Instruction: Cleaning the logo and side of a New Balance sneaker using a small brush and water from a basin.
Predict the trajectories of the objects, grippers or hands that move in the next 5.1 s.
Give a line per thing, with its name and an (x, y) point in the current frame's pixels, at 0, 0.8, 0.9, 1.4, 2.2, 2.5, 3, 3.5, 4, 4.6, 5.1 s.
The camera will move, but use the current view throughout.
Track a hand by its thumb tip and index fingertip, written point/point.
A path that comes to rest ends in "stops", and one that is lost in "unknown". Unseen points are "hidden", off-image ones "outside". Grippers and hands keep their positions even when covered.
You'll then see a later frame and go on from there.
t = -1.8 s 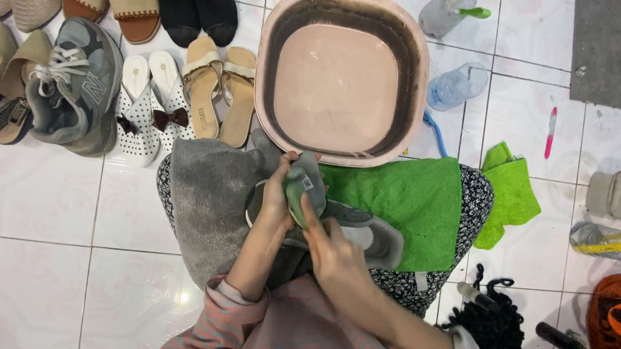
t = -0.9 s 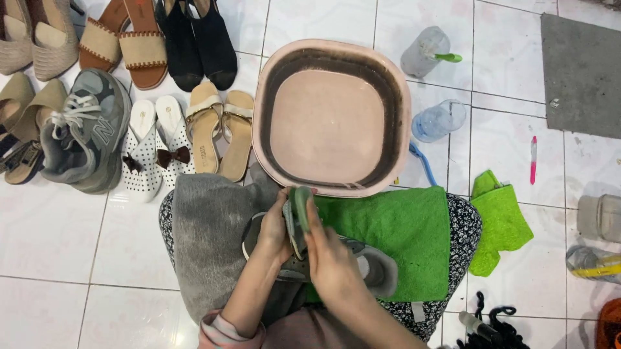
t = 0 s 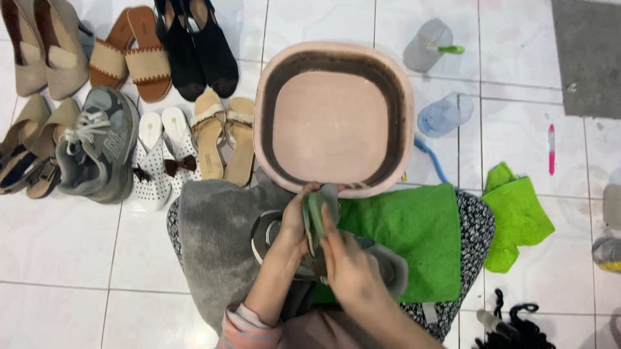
unlaced gray New Balance sneaker: (320, 254) (316, 254) (325, 250) (319, 254) (333, 249) (327, 251) (312, 259) (327, 255) stops
green scrub brush: (318, 218) (304, 205) (296, 246) (307, 219) (302, 224) (299, 253) (307, 202) (306, 243) (376, 140) (387, 137) (381, 174)
left hand: (311, 183)/(326, 188) (305, 185)/(316, 189) (304, 183)/(312, 186) (303, 187)/(305, 194) (306, 186)/(313, 188) (309, 192)/(313, 188) (306, 187)/(316, 192) (307, 188)/(324, 188) (267, 180)/(314, 177) (297, 206)/(299, 199) (298, 189)/(313, 189)
right hand: (321, 248)/(322, 212) (310, 238)/(310, 201) (306, 267)/(303, 230) (310, 248)/(313, 212) (308, 257)/(308, 220) (308, 266)/(305, 229) (311, 232)/(310, 198) (311, 264)/(313, 228) (376, 149)/(379, 131) (389, 162)/(395, 133) (373, 191)/(379, 162)

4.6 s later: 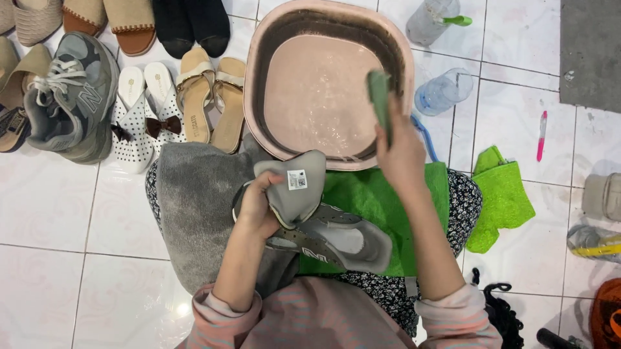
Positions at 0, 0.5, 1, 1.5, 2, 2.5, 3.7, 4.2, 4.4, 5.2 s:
unlaced gray New Balance sneaker: (312, 231) (311, 227) (299, 229) (308, 225) (296, 226) (308, 228) (304, 234) (304, 235) (309, 233) (303, 237)
green scrub brush: (382, 111) (374, 148) (304, 174) (294, 221) (301, 176) (298, 220) (300, 170) (292, 177) (353, 142) (312, 171)
left hand: (285, 177)/(287, 172) (287, 157)/(302, 160) (268, 180)/(287, 166) (262, 178)/(281, 163) (265, 180)/(284, 174) (261, 180)/(276, 166) (268, 193)/(294, 183) (243, 170)/(290, 155) (230, 167)/(281, 146) (247, 164)/(282, 143)
right hand: (382, 137)/(391, 108) (364, 163)/(373, 136) (304, 213)/(311, 175) (306, 255)/(302, 209) (305, 213)/(311, 174) (314, 258)/(308, 209) (301, 202)/(295, 162) (300, 206)/(296, 167) (347, 161)/(350, 126) (265, 166)/(287, 173)

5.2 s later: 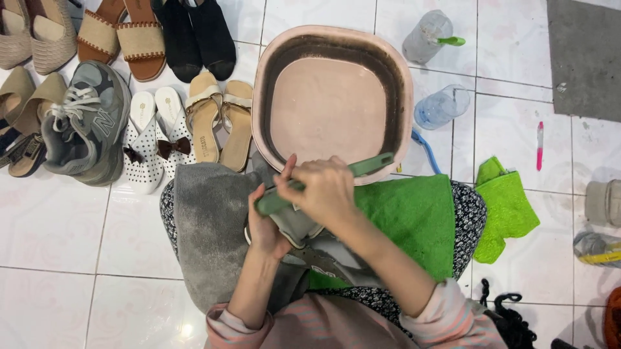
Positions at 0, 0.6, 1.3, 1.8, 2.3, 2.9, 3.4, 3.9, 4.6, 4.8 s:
green scrub brush: (322, 182) (338, 188) (404, 150) (389, 146) (396, 148) (388, 128) (390, 172) (365, 153) (344, 200) (344, 196)
left hand: (259, 178)/(291, 157) (250, 182)/(286, 157) (272, 202)/(305, 162) (292, 214)/(291, 195) (301, 204)/(296, 193) (306, 194)/(300, 189) (312, 202)/(296, 189) (311, 190)/(307, 179) (301, 199)/(306, 177) (304, 203)/(306, 182)
right hand: (277, 180)/(297, 185) (300, 168)/(314, 182) (365, 127)/(379, 144) (362, 149)/(363, 136) (375, 143)/(386, 130) (381, 126)/(389, 130) (372, 169)/(385, 158) (368, 155)/(359, 148) (296, 186)/(322, 200) (298, 183)/(322, 194)

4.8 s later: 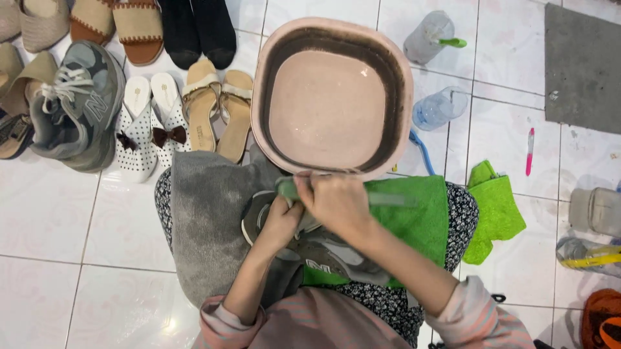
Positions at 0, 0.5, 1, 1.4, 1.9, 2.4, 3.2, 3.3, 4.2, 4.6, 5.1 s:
green scrub brush: (344, 195) (348, 198) (374, 165) (353, 139) (331, 167) (335, 169) (352, 129) (322, 176) (358, 196) (352, 198) (384, 201)
left hand: (302, 200)/(305, 179) (308, 197)/(306, 167) (292, 160)/(311, 165) (281, 164)/(309, 166) (280, 171)/(306, 172) (283, 170)/(308, 175) (283, 176)/(313, 179) (281, 179)/(314, 182) (292, 215)/(291, 206) (303, 217)/(306, 216) (302, 209)/(310, 183)
right hand: (299, 179)/(322, 191) (301, 179)/(323, 198) (344, 138)/(358, 172) (298, 152)/(322, 158) (284, 186)/(301, 187) (290, 193)/(308, 191) (295, 164)/(311, 167) (283, 189)/(300, 189) (332, 203)/(354, 216) (327, 198)/(331, 183) (320, 187)/(336, 189)

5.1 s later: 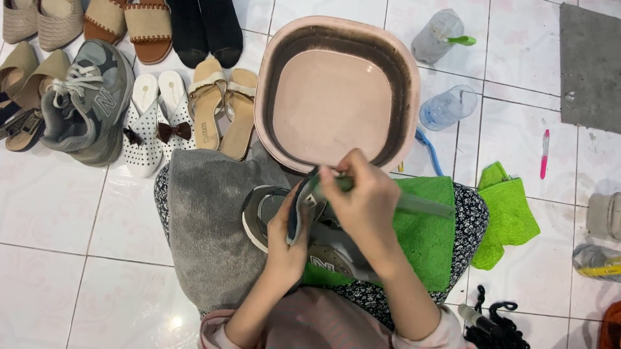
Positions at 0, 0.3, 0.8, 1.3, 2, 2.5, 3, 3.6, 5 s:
unlaced gray New Balance sneaker: (315, 238) (316, 240) (316, 240) (320, 235) (293, 234) (294, 233) (317, 236) (336, 239) (334, 212)
green scrub brush: (383, 198) (382, 198) (375, 196) (351, 181) (358, 227) (360, 231) (405, 219) (417, 278) (413, 108)
left hand: (299, 204)/(307, 179) (294, 214)/(295, 185) (300, 222)/(301, 204) (275, 169)/(287, 179) (284, 167)/(287, 183) (284, 169)/(288, 181) (271, 177)/(285, 171) (304, 189)/(304, 171) (305, 158)/(314, 148)
right hand: (317, 182)/(334, 186) (303, 173)/(327, 179) (319, 155)/(331, 174) (347, 179)/(339, 167) (277, 207)/(293, 191) (287, 202)/(304, 202) (339, 233)/(346, 187) (386, 264)/(388, 256) (417, 128)/(412, 99)

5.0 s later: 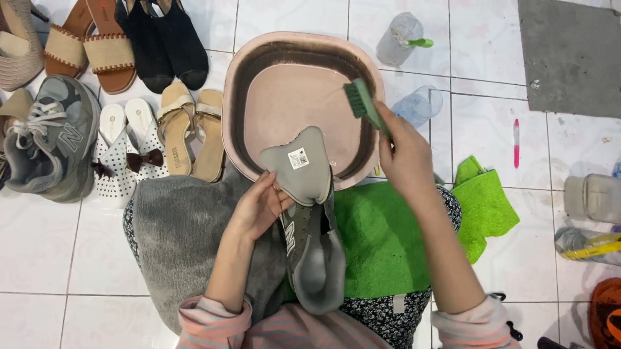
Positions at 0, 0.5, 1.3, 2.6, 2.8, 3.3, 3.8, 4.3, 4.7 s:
unlaced gray New Balance sneaker: (310, 225) (311, 223) (311, 229) (311, 234) (311, 232) (312, 232) (309, 233) (313, 230) (312, 238)
green scrub brush: (374, 116) (357, 159) (391, 103) (350, 197) (346, 186) (361, 175) (368, 168) (380, 179) (348, 203)
left hand: (276, 174)/(285, 163) (282, 171)/(286, 162) (282, 175)/(283, 168) (279, 174)/(284, 177) (282, 177)/(294, 184) (284, 175)/(298, 186) (287, 174)/(301, 181) (291, 176)/(297, 185) (289, 180)/(300, 186)
right hand: (379, 135)/(371, 108) (336, 174)/(340, 166) (372, 130)/(368, 118) (296, 184)/(321, 203) (291, 176)/(309, 190) (296, 175)/(317, 186) (307, 166)/(325, 178) (323, 169)/(334, 183) (301, 183)/(316, 196)

